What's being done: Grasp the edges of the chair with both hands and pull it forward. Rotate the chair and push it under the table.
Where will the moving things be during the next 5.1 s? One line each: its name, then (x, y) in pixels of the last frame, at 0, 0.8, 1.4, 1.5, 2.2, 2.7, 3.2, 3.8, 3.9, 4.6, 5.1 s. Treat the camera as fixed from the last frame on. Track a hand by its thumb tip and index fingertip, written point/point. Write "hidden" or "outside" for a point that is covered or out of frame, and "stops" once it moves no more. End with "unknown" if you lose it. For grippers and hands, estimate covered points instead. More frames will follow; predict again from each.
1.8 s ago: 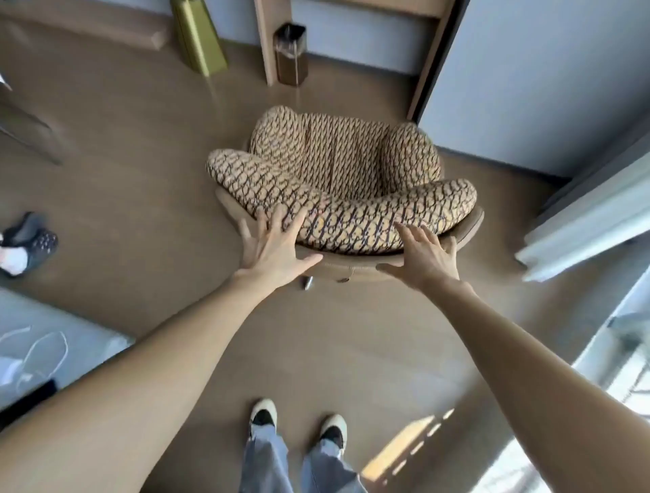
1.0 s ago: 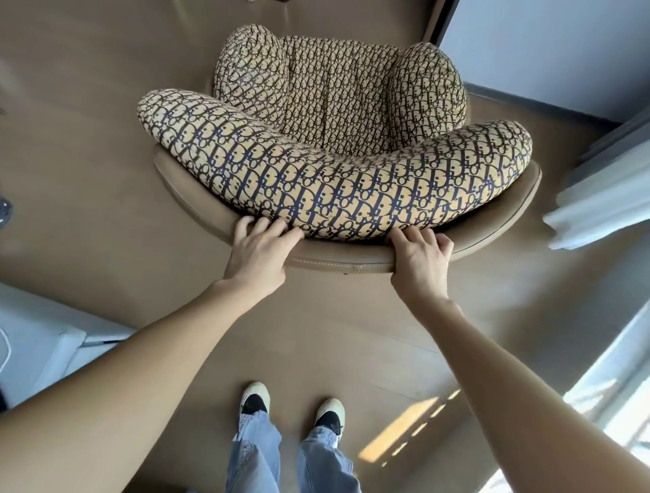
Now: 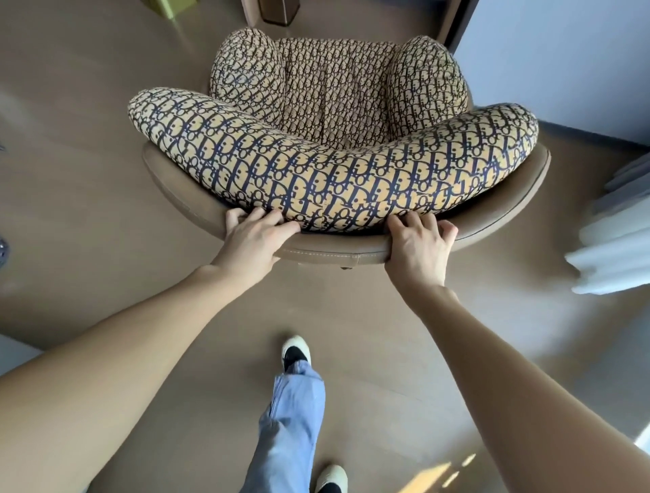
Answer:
patterned armchair: (339, 158) (341, 62) (344, 26) (345, 22) (351, 32) (354, 58) (354, 58) (354, 58) (354, 58) (354, 58) (341, 61)
left hand: (272, 256)/(293, 226) (287, 105)/(302, 77) (298, 46)/(312, 20) (301, 39)/(315, 14) (328, 34)/(332, 4) outside outside outside outside outside outside
right hand: (408, 247)/(398, 235) (396, 94)/(386, 86) (394, 34)/(388, 25) (397, 26)/(390, 19) (411, 20)/(403, 7) outside outside outside outside outside (233, 10)/(244, 10)

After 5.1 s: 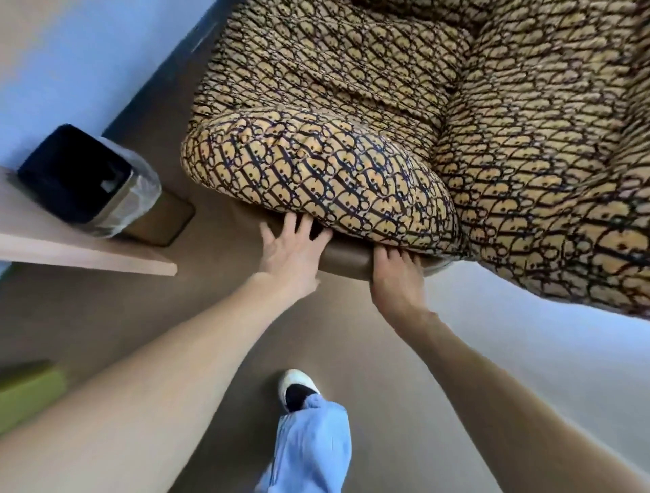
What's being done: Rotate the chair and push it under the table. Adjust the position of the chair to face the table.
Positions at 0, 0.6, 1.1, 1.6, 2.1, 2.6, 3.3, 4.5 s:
patterned armchair: (432, 127) (430, 129) (439, 104) (453, 99) (514, 55) (514, 55) (514, 55) (554, 61)
left hand: (321, 280)/(326, 228) (313, 238)/(319, 204) (297, 196)/(309, 162) (297, 202)/(307, 159) (381, 118)/(424, 38) outside outside outside
right hand: (380, 280)/(379, 257) (364, 253)/(363, 236) (340, 216)/(337, 203) (334, 216)/(344, 199) (570, 134)/(559, 113) outside outside outside

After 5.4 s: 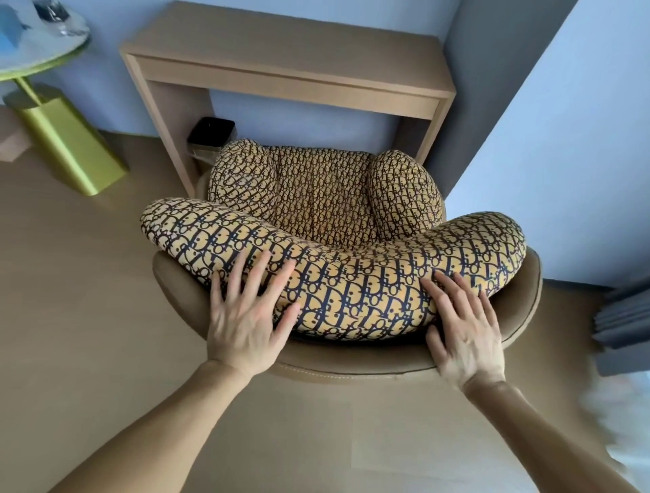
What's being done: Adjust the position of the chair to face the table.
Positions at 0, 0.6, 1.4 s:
patterned armchair: (343, 259) (328, 218) (322, 216)
left hand: (293, 303)/(286, 265) (273, 219)/(274, 194) (246, 252)/(263, 202)
right hand: (432, 331)/(429, 280) (391, 253)/(392, 217) (377, 270)/(378, 230)

